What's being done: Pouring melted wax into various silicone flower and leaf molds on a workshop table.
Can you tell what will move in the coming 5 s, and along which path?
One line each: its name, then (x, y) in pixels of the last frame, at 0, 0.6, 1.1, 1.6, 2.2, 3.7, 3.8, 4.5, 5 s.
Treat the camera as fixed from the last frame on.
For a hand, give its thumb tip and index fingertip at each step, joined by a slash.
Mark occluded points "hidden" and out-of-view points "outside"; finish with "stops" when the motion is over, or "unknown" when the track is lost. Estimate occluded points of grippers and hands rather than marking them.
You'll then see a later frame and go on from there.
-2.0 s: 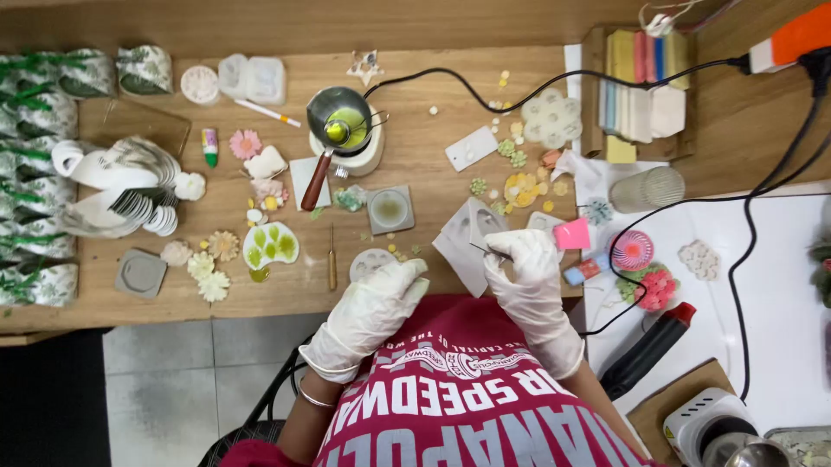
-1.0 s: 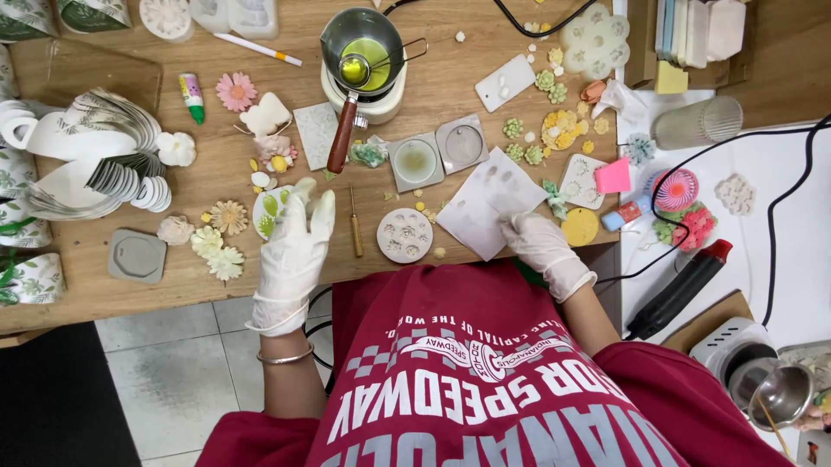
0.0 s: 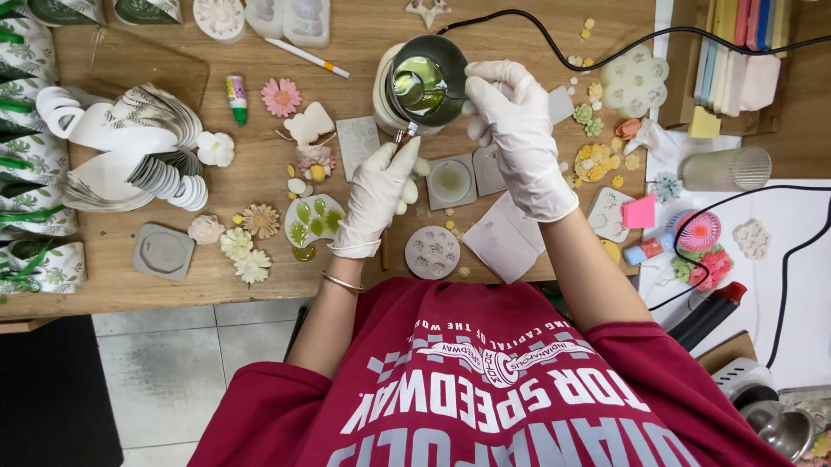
steel pot with wooden handle: (427, 82) (504, 146) (571, 176) (565, 187) (217, 236) (421, 138) (449, 126) (588, 102) (571, 113)
small metal spoon with wire handle: (422, 87) (497, 145) (561, 173) (546, 189) (238, 211) (371, 156) (391, 146) (531, 105) (542, 126)
rectangular white silicone leaf mold: (358, 145) (358, 145) (358, 145) (358, 145) (362, 175) (589, 95) (643, 95) stops
left hand: (413, 142)/(421, 169) (476, 198)/(474, 212) (514, 217)/(508, 229) (501, 220)/(505, 244) (255, 271)/(287, 282) (373, 219)/(404, 232) (391, 210)/(418, 225) (512, 182)/(508, 201) (510, 192)/(498, 204)
right hand: (473, 83)/(471, 74) (523, 148)/(521, 125) (584, 178)/(583, 169) (564, 198)/(572, 172) (376, 191)/(366, 168) (546, 118)/(534, 109) (562, 112)/(562, 97) (560, 119)/(547, 105) (561, 150)/(562, 141)

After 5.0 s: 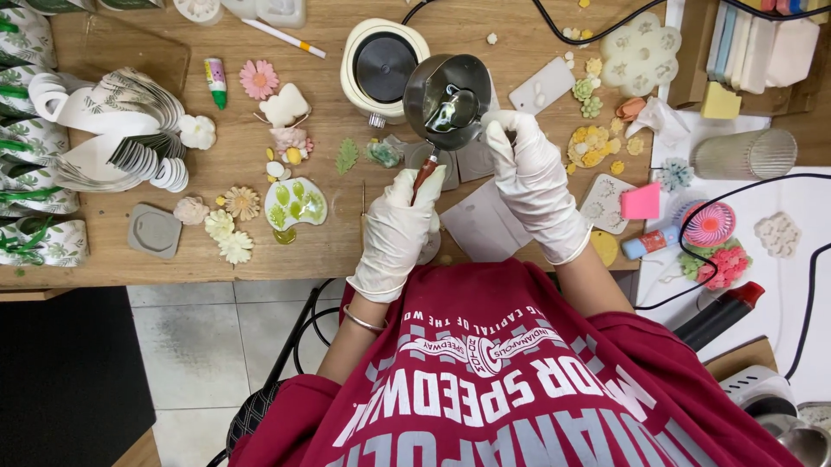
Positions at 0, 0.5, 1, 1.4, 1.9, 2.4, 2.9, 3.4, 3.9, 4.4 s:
steel pot with wooden handle: (448, 101) (416, 101) (363, 107) (361, 112) (409, 107) (435, 110) (414, 113) (394, 122) stops
small metal spoon with wire handle: (457, 108) (484, 107) (486, 98) (474, 96) (459, 112) (453, 118) (481, 102) (486, 104) (487, 105) (495, 84)
left hand: (440, 177)/(433, 188) (416, 172)/(419, 184) (370, 174)/(379, 188) (367, 175)/(377, 191) (410, 173)/(409, 186) (436, 179)/(421, 187) (416, 177)/(411, 189) (394, 183)/(399, 199) stops
right hand: (491, 131)/(493, 120) (567, 112)/(545, 109) (518, 99)/(512, 96) (483, 132)/(479, 111) (522, 126)/(514, 119) (501, 120)/(491, 114) (555, 105)/(538, 99) (532, 104)/(521, 98) (523, 106)/(517, 101) (577, 84)/(554, 81)

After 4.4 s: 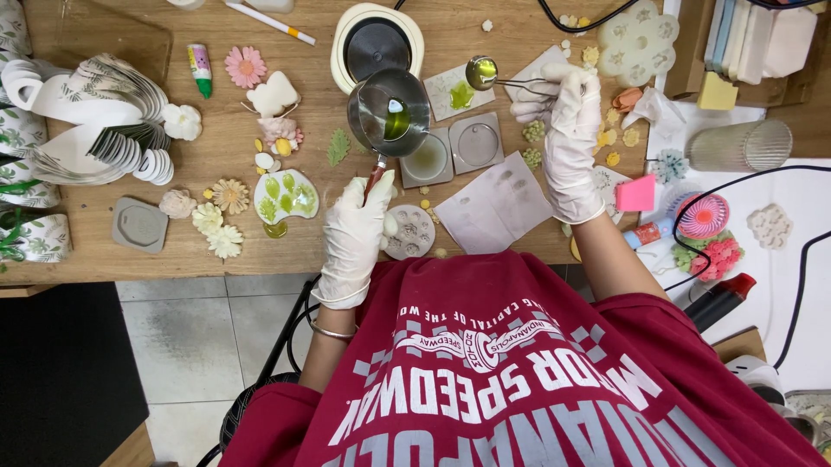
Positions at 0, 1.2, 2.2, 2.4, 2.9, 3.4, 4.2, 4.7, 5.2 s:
steel pot with wooden handle: (388, 114) (388, 164) (349, 151) (355, 150) (410, 144) (431, 151) (425, 152) (413, 159) (400, 159)
small metal spoon with wire handle: (492, 77) (400, 163) (361, 148) (364, 146) (415, 132) (443, 142) (440, 148) (459, 117) (457, 89)
left hand: (388, 178)/(392, 196) (382, 217)/(388, 236) (353, 202)/(371, 224) (356, 201)/(374, 222) (406, 204)/(413, 222) (426, 207)/(429, 216) (421, 207)/(423, 214) (410, 211)/(415, 218) (399, 211)/(403, 230)
right hand: (577, 77)/(553, 74) (431, 205)/(435, 165) (468, 209)/(468, 206) (458, 205)/(463, 204) (439, 170)/(443, 143) (462, 173)/(463, 156) (464, 171)/(463, 157) (511, 125)/(497, 120) (482, 98)/(476, 91)

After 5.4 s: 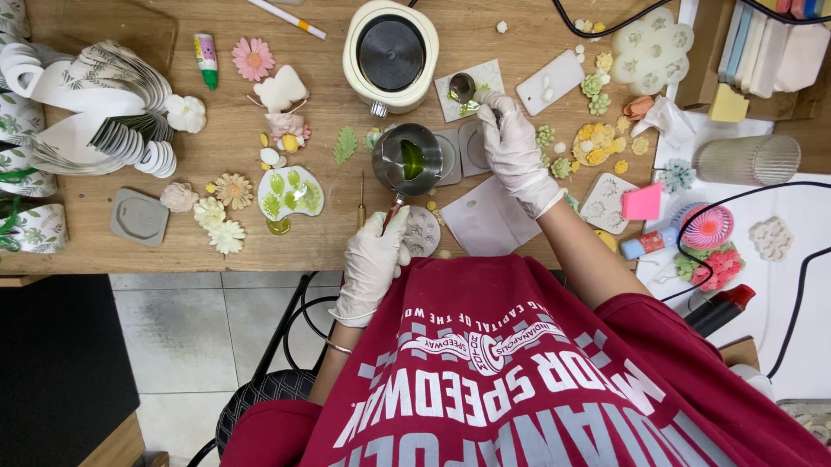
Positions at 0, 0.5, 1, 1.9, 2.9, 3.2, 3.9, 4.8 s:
steel pot with wooden handle: (408, 160) (412, 163) (422, 157) (402, 161) (399, 158) (418, 158) (430, 165) (421, 162)
small metal spoon with wire handle: (466, 91) (460, 91) (439, 152) (475, 93) (479, 103) (451, 157) (450, 163) (513, 67)
left hand: (404, 213)/(406, 232) (409, 215)/(409, 235) (421, 211)/(416, 232) (401, 213)/(401, 231) (399, 210)/(400, 229) (415, 211)/(411, 228) (426, 215)/(423, 215) (419, 213)/(415, 230)
right hand: (484, 110)/(481, 97) (477, 140)/(463, 115) (461, 179)/(453, 163) (518, 99)/(508, 94) (545, 107)/(527, 105) (491, 166)/(483, 161) (493, 162)/(482, 160) (559, 71)/(550, 68)

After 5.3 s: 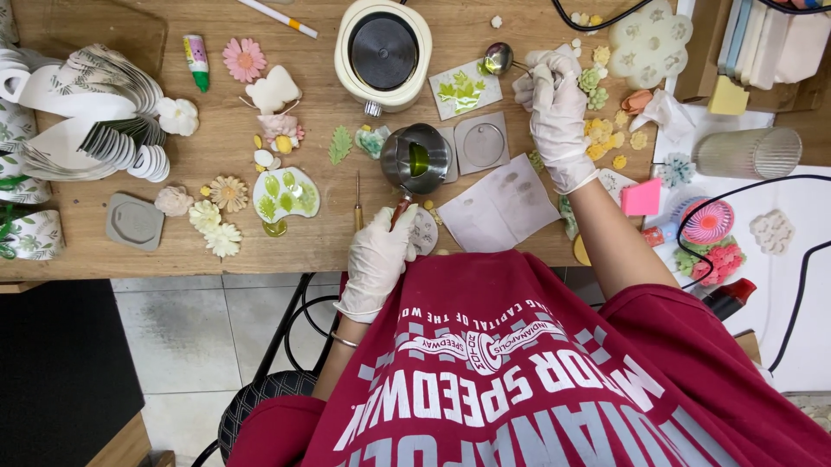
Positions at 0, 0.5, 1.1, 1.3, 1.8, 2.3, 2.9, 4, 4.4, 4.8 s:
small metal spoon with wire handle: (505, 61) (510, 57) (450, 149) (442, 152) (447, 156) (506, 98) (515, 84) (503, 89) (478, 97) (469, 98)
right hand: (541, 67)/(534, 62) (565, 59)/(553, 58) (490, 153)/(485, 148) (465, 167)/(462, 153) (498, 152)/(484, 149) (558, 101)/(546, 98) (560, 89)/(550, 84) (578, 91)/(558, 91) (534, 98)/(521, 95) (503, 108)/(496, 98)

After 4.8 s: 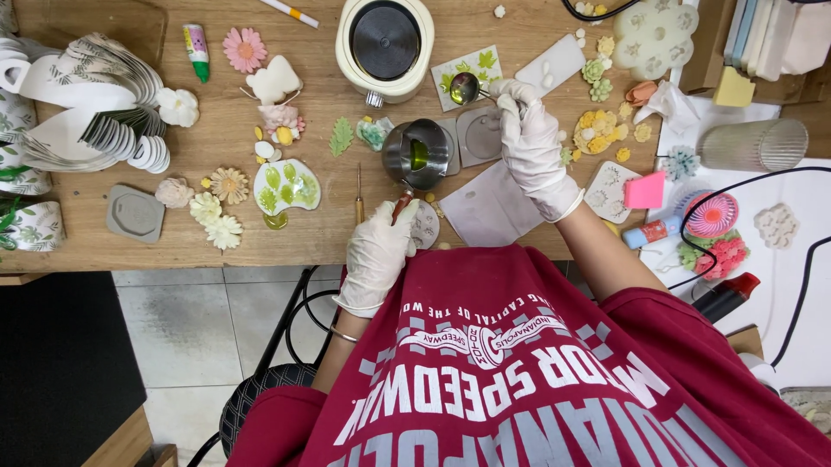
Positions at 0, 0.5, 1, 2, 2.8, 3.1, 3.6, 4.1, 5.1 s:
steel pot with wooden handle: (417, 154) (416, 157) (416, 155) (423, 165) (372, 19) (365, 5) outside stops
small metal spoon with wire handle: (471, 90) (471, 88) (465, 121) (438, 171) (378, 28) (374, 13) outside stops
left hand: (416, 205)/(408, 223) (415, 207)/(409, 220) (415, 208)/(409, 219) (416, 219)/(409, 225) (354, 99)/(387, 134) (347, 77)/(380, 107) (333, 81)/(368, 91) (346, 184)/(335, 181) (387, 198)/(363, 202)
right hand: (505, 100)/(499, 89) (497, 108)/(491, 92) (540, 114)/(521, 114) (459, 181)/(467, 147) (513, 213)/(514, 192) (509, 221)/(507, 205) (515, 230)/(514, 216) (502, 221)/(505, 208) (514, 219)/(516, 203)

